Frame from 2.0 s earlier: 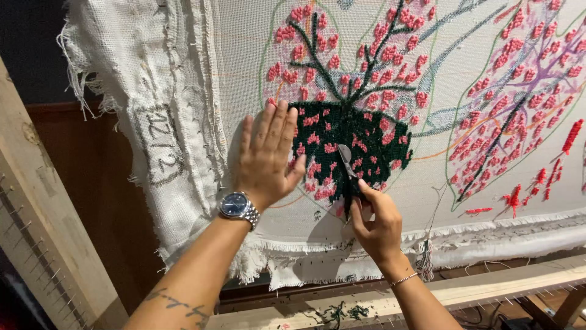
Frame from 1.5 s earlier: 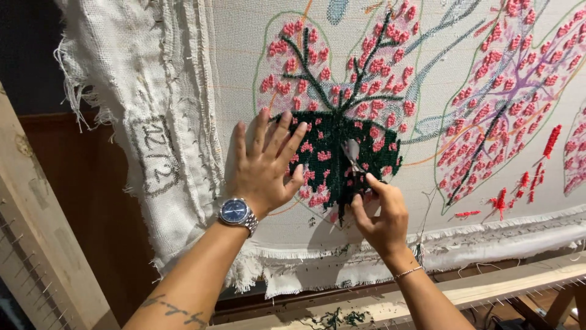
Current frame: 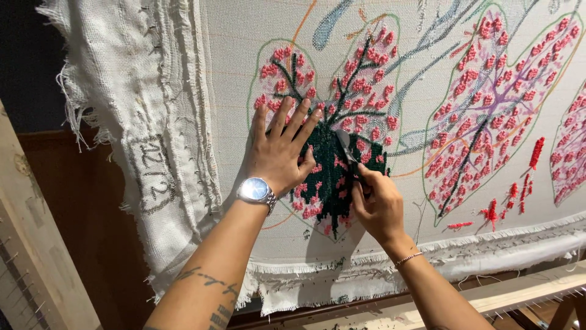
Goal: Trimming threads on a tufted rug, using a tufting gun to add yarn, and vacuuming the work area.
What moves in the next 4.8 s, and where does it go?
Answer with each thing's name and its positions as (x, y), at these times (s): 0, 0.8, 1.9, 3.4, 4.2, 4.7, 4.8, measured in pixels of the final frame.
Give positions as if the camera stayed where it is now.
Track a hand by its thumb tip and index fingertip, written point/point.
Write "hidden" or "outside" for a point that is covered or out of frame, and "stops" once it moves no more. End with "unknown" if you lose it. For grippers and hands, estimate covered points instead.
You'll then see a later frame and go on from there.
black-handled duckbill scissors: (352, 160) (359, 144) (351, 146) (357, 126) (357, 128) (349, 139) (344, 145)
left hand: (308, 152)/(318, 111) (307, 153)/(317, 112) (307, 152)/(319, 111) (308, 151)/(319, 110) (308, 152)/(316, 110) (305, 150)/(282, 96) (302, 154)/(277, 97)
right hand: (355, 185)/(360, 167) (360, 170)/(368, 152) (352, 173)/(361, 152) (358, 149)/(366, 135) (356, 153)/(369, 138) (351, 167)/(363, 146) (347, 172)/(358, 150)

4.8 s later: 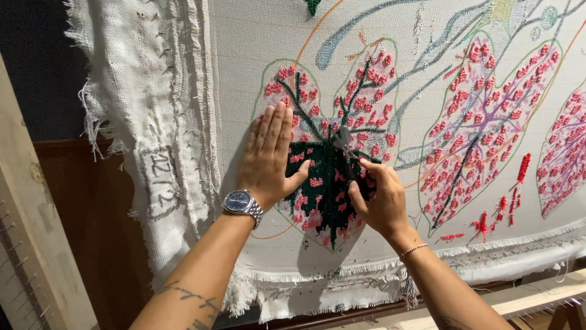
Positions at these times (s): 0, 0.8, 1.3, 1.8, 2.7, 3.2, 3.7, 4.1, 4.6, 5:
black-handled duckbill scissors: (350, 156) (328, 160) (327, 161) (329, 164) (331, 179) stops
left hand: (309, 164)/(287, 110) (296, 164)/(277, 116) (296, 164)/(277, 117) (285, 158)/(278, 119) stops
right hand: (353, 182)/(363, 161) (337, 184)/(339, 164) (336, 186)/(338, 166) (337, 189)/(339, 169) (336, 202)/(341, 183) (334, 203)/(340, 185) (332, 204)/(336, 186) (332, 202)/(337, 185) stops

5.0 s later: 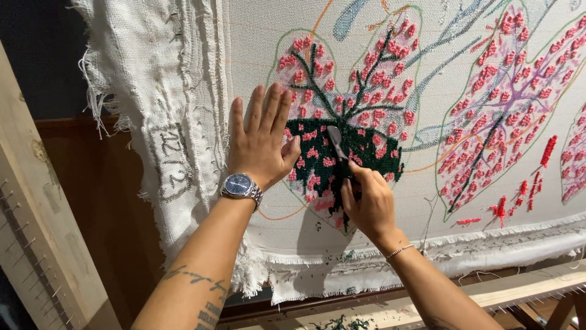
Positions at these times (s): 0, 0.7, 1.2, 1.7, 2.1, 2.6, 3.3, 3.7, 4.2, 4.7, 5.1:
black-handled duckbill scissors: (342, 156) (346, 151) (340, 166) (336, 162) (336, 168) (335, 166) (339, 184) (338, 183) (349, 180) (370, 211) (383, 209)
left hand: (297, 137)/(287, 91) (297, 138)/(287, 91) (294, 136)/(287, 92) (296, 138)/(286, 93) (296, 139)/(287, 94) (296, 139)/(286, 94) (294, 139)/(285, 93) (294, 139)/(284, 95) (299, 150)/(285, 108) (302, 172)/(297, 172) (322, 195)/(299, 197)
right hand: (346, 182)/(352, 164) (346, 179)/(357, 161) (343, 191)/(350, 171) (340, 187)/(348, 169) (340, 193)/(348, 173) (342, 192)/(346, 174) (343, 209)/(350, 190) (340, 209)/(349, 189) (351, 204)/(358, 187) (370, 237)/(380, 219) (377, 236)/(384, 216)

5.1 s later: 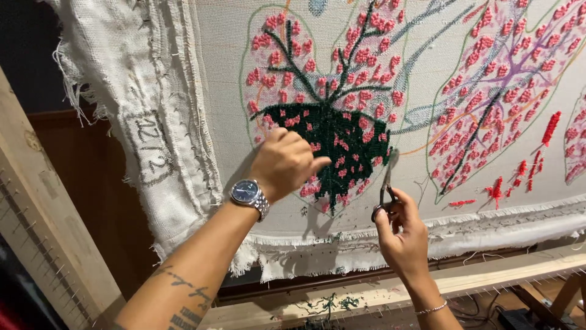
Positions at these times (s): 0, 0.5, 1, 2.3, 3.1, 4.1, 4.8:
black-handled duckbill scissors: (387, 183) (359, 193) (367, 190) (411, 211) (484, 272) hidden (446, 235)
left hand: (324, 167)/(301, 169) (364, 177)/(357, 188) (343, 144)/(348, 153) (380, 161)/(393, 164) (463, 246)/(452, 265) (496, 243)/(497, 250) (509, 254)/(510, 275)
right hand: (380, 211)/(388, 190) (366, 220)/(375, 195) (376, 219)/(384, 197) (448, 227)/(409, 240) (513, 280)/(497, 266) (523, 235)/(519, 233) outside

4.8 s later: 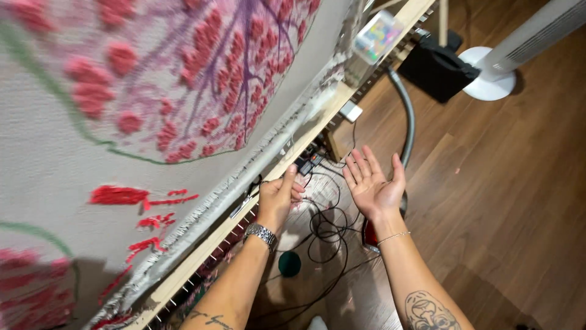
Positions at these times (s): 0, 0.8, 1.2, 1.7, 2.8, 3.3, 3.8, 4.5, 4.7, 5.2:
red handheld vacuum with gray hose: (373, 234) (397, 231) (380, 225) (400, 215) (409, 201) stops
silver and blue tufting gun: (255, 291) (255, 291) (255, 291) (255, 291) (238, 263) outside outside outside outside hidden
left hand: (293, 174)/(301, 189) (345, 232)/(348, 232) (331, 231)/(333, 228) (260, 259)/(260, 257) (217, 276)/(220, 278) outside outside outside outside unknown
right hand: (397, 155)/(363, 146) (398, 242)/(397, 244) (389, 234)/(390, 236) (394, 225)/(399, 225) (321, 229)/(322, 220) outside outside (248, 105)/(255, 117) outside unknown

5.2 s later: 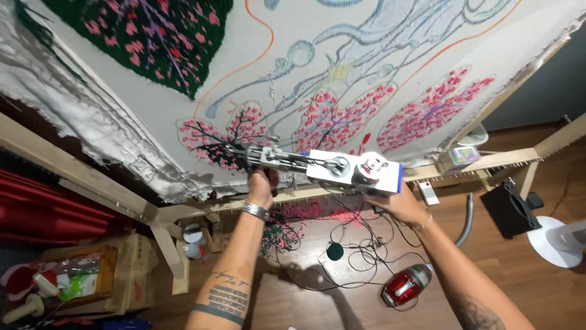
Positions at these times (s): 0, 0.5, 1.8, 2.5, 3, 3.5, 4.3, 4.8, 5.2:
silver and blue tufting gun: (316, 165) (387, 214) (406, 226) (402, 219) (408, 224) (407, 225) (409, 211) (415, 175) (445, 158)
left hand: (262, 160)/(271, 166) (333, 159)/(335, 162) (344, 168)/(356, 167) (335, 164)/(351, 165) (362, 171)/(362, 170) (362, 167)/(361, 166) (354, 170)/(356, 167) (335, 161)/(337, 161) (360, 148)/(360, 163)
right hand: (363, 201)/(373, 167) (420, 258)/(414, 231) (430, 271)/(422, 256) (428, 269)/(423, 258) (425, 287)/(418, 273) (426, 302)/(418, 287) (425, 270)/(420, 251) (462, 222)/(453, 206) (480, 218)/(490, 203)

